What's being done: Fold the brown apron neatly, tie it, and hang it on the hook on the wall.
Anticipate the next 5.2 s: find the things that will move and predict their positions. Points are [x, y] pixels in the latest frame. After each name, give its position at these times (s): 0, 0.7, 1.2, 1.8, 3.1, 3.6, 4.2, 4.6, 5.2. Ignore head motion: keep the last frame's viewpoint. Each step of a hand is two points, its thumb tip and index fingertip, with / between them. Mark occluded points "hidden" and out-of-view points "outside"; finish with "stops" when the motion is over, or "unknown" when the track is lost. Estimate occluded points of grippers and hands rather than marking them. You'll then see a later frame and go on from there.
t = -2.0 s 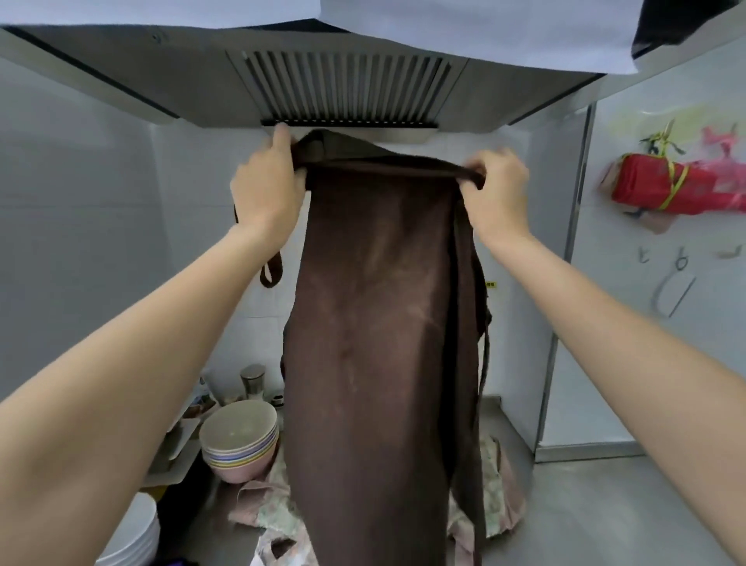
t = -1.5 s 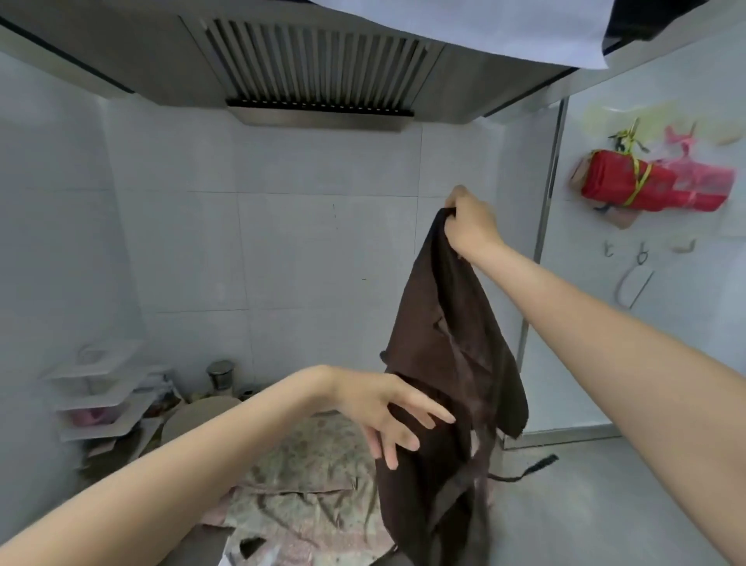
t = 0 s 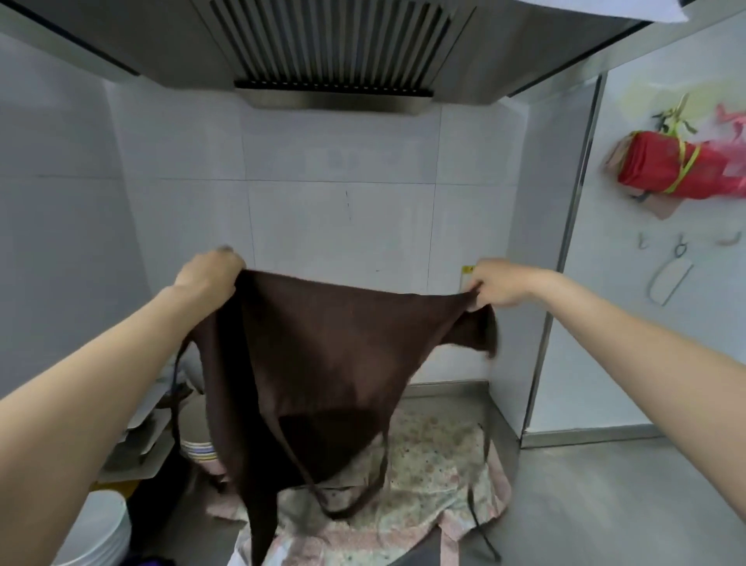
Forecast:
brown apron: [326, 362] [479, 367] [412, 510] [425, 512] [427, 532] [428, 533] [431, 525] [426, 520] [435, 524]
left hand: [220, 278]/[233, 272] [428, 405]/[441, 417] [331, 549]/outside outside outside/[331, 494] [349, 539]/[345, 498] [375, 520]/[381, 487] outside outside
right hand: [471, 304]/[470, 306] [438, 226]/[434, 223] [326, 414]/[325, 393] [406, 547]/[428, 520] [536, 538]/[531, 531] [499, 507]/[500, 504] [412, 419]/[416, 415] outside outside

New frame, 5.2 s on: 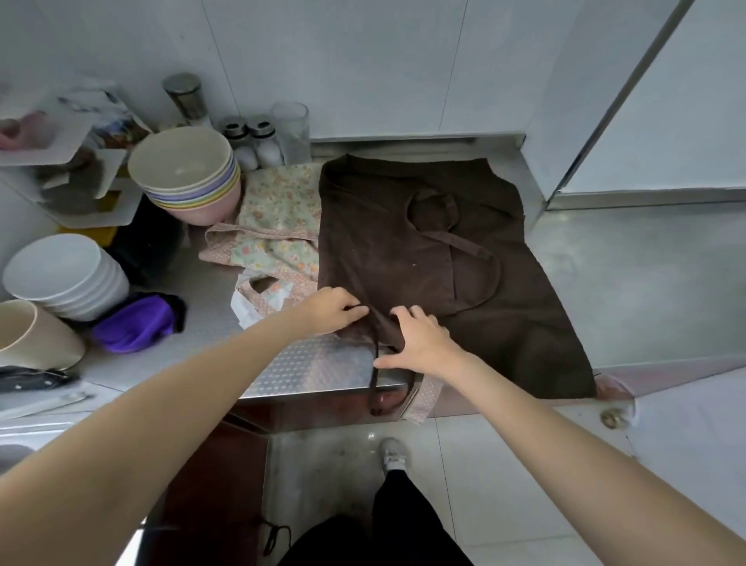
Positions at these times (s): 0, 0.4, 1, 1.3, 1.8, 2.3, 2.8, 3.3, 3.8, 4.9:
brown apron: [443, 274] [423, 231] [424, 241] [424, 232] [430, 231] [427, 234] [425, 236] [406, 257] [427, 236] [423, 259]
left hand: [364, 306]/[345, 324] [359, 273]/[350, 275] [329, 258]/[318, 281] [320, 262]/[313, 278] [335, 259]/[334, 267] [336, 301]/[340, 298] [345, 301]/[338, 302] [342, 303]/[335, 312] [333, 284]/[336, 285] [322, 178]/[325, 164]
right hand: [373, 364]/[390, 312] [481, 229]/[473, 226] [495, 244]/[486, 240] [487, 218]/[482, 216] [370, 266]/[350, 251] [366, 239]/[378, 255] [339, 268]/[326, 270] [271, 199]/[270, 194] [405, 264]/[397, 263] [414, 178]/[401, 166]

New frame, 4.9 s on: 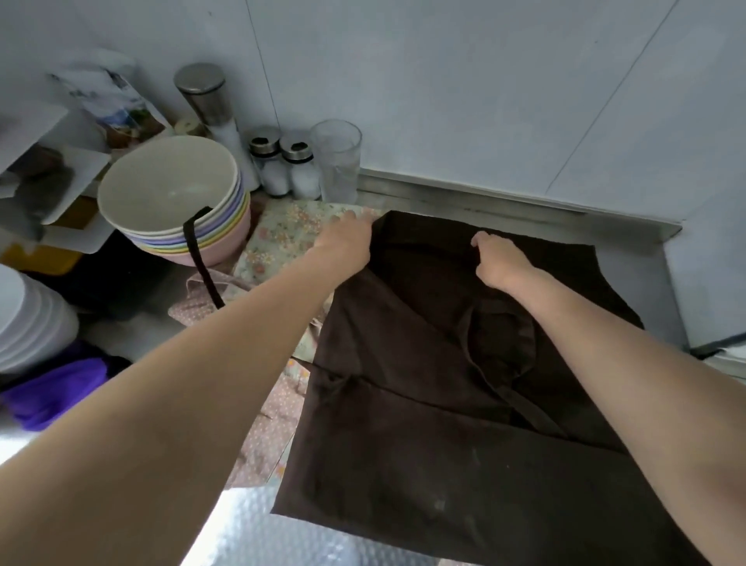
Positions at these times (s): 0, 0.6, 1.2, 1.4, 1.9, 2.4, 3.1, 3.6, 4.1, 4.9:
brown apron: [466, 391] [471, 384] [478, 427] [475, 434] [480, 431] [479, 428] [480, 433] [484, 423] [470, 419] [466, 422]
left hand: [354, 241]/[365, 217] [389, 240]/[403, 193] [398, 329]/[418, 304] [377, 332]/[376, 318] [216, 239]/[236, 227] [353, 368]/[383, 317] [397, 294]/[415, 279] [408, 288]/[388, 290] [433, 351]/[443, 321] [367, 386]/[360, 379]
right hand: [487, 262]/[474, 237] [509, 214]/[504, 213] [551, 367]/[555, 366] [538, 401]/[544, 397] [580, 365]/[574, 378] [551, 380]/[556, 390] [581, 330]/[572, 302] [627, 338]/[635, 340] [513, 404]/[525, 347] [600, 441]/[577, 412]

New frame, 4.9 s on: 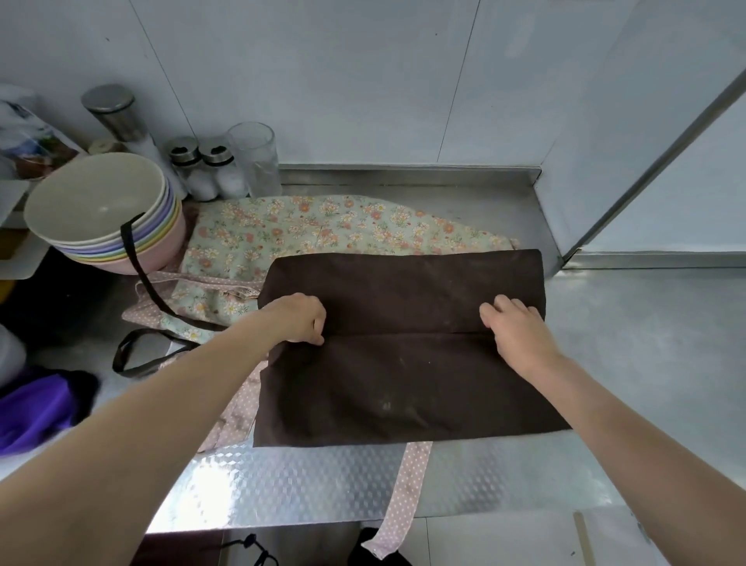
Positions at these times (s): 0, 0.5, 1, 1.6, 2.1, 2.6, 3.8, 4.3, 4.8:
brown apron: [408, 344] [406, 343] [385, 349] [390, 334] [393, 339] [387, 341] [412, 331] [413, 335] [408, 300]
left hand: [322, 337]/[315, 335] [329, 326]/[324, 321] [277, 287]/[270, 288] [274, 289]/[281, 295] [284, 293]/[266, 290] [262, 288]/[263, 308] [315, 425]/[326, 350] [318, 417]/[329, 340] [276, 314]/[274, 310]
right hand: [505, 329]/[487, 314] [430, 311]/[428, 292] [281, 255]/[268, 272] [280, 257]/[278, 272] [292, 251]/[289, 249] [292, 260]/[284, 258] [344, 343]/[325, 319] [451, 417]/[438, 352] [489, 314]/[490, 305]

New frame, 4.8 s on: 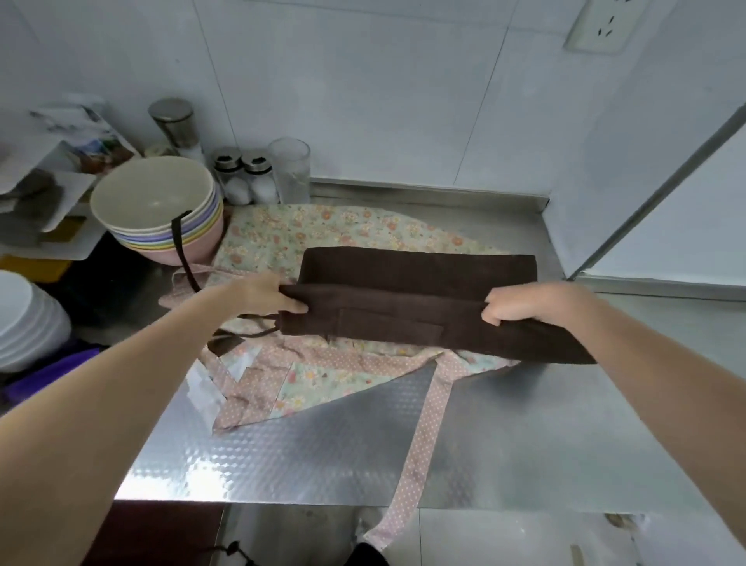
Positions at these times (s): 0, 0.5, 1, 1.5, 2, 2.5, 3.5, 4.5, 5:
brown apron: [425, 303] [417, 283] [400, 303] [389, 304] [375, 293] [377, 295] [377, 290] [387, 312] [384, 317]
left hand: [305, 309]/[301, 305] [307, 277]/[300, 286] [269, 242]/[254, 256] [262, 249]/[238, 237] [457, 296]/[473, 265] [499, 305]/[488, 306] [496, 305]/[484, 309] [432, 277]/[440, 279] [383, 264]/[376, 260]
right hand: [499, 321]/[501, 312] [467, 258]/[472, 262] [442, 282]/[444, 296] [430, 293]/[445, 293] [514, 290]/[503, 294] [509, 356]/[515, 353] [486, 367]/[481, 357] [494, 315]/[499, 298] [490, 318]/[490, 320]

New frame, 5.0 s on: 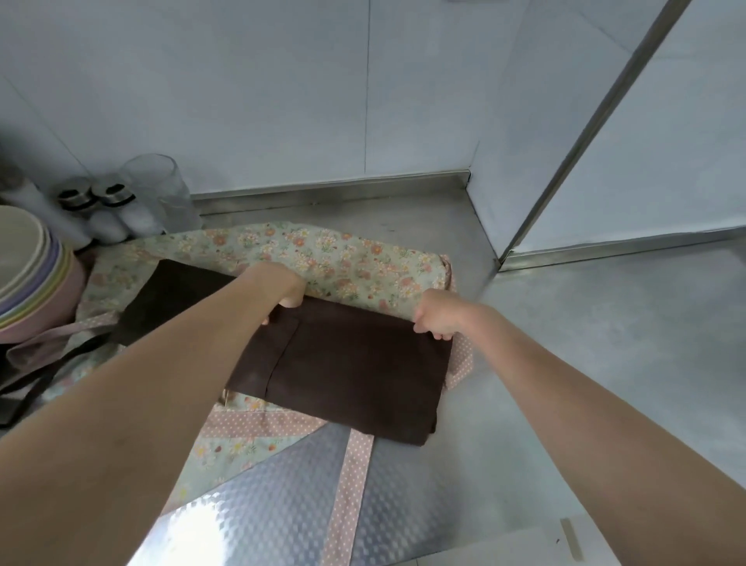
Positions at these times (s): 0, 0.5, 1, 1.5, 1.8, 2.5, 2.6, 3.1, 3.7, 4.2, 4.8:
brown apron: [297, 350] [391, 323] [388, 318] [381, 333] [380, 335] [380, 319] [381, 319] [382, 321] [384, 331] [383, 336] [380, 339]
left hand: [284, 290]/[281, 283] [409, 276]/[435, 259] [386, 382]/[366, 363] [367, 428]/[345, 408] [348, 421]/[335, 418] [318, 406]/[314, 418] [324, 402]/[318, 414] [355, 410]/[336, 400] [352, 448]/[352, 405] [353, 451]/[350, 415] [335, 447]/[350, 426]
right hand: [415, 326]/[418, 326] [451, 393]/[455, 386] [418, 395]/[442, 397] [404, 385]/[401, 372] [410, 399]/[403, 379] [432, 414]/[426, 415] [436, 415]/[420, 416] [426, 405]/[428, 413] [428, 414]/[425, 400] [425, 423]/[436, 429] [423, 425]/[437, 422]

